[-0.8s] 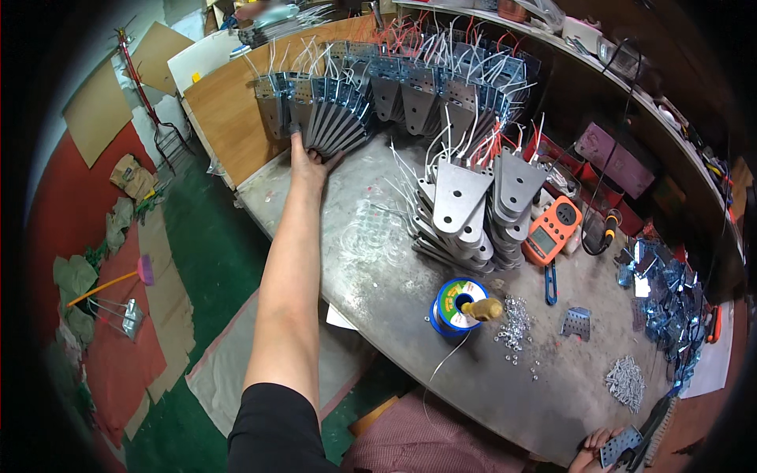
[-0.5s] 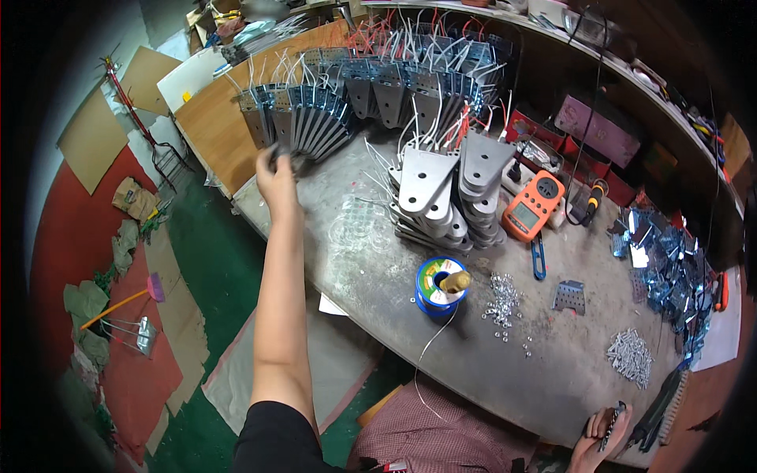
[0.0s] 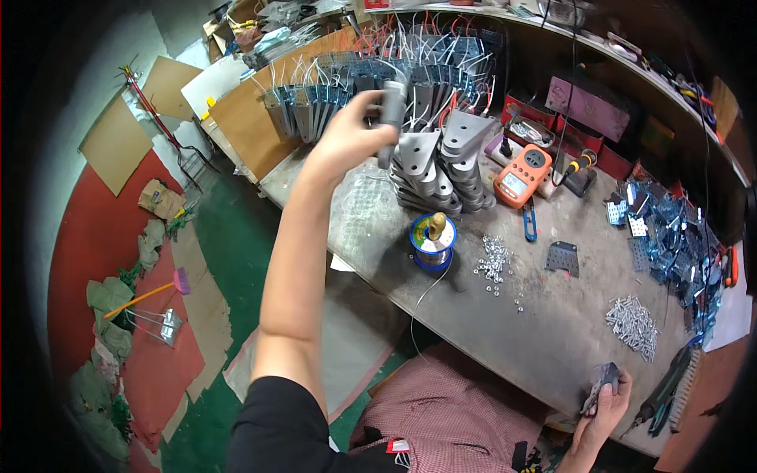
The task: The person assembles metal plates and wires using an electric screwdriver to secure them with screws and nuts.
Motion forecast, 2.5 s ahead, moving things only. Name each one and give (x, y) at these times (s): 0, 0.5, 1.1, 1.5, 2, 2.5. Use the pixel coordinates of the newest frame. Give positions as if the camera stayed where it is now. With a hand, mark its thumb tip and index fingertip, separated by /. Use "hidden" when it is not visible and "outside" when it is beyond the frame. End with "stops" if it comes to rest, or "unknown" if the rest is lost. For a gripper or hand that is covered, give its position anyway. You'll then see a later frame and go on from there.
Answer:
gray triangular heating plate with white wires: (390, 118) (554, 404) (544, 366) (547, 370) stops
perforated metal cover plate: (601, 388) (581, 383) (569, 341) stops
left hand: (391, 137)/(390, 101) (558, 392)/(572, 362) (561, 351)/(561, 326) (560, 359)/(564, 320) (554, 365)/(564, 327) (562, 359)/(563, 327)
right hand: (610, 380)/(615, 376) (590, 385)/(600, 374) (625, 343)/(631, 333) (627, 339)/(632, 331) (618, 379)/(623, 363) (626, 386)/(628, 375)

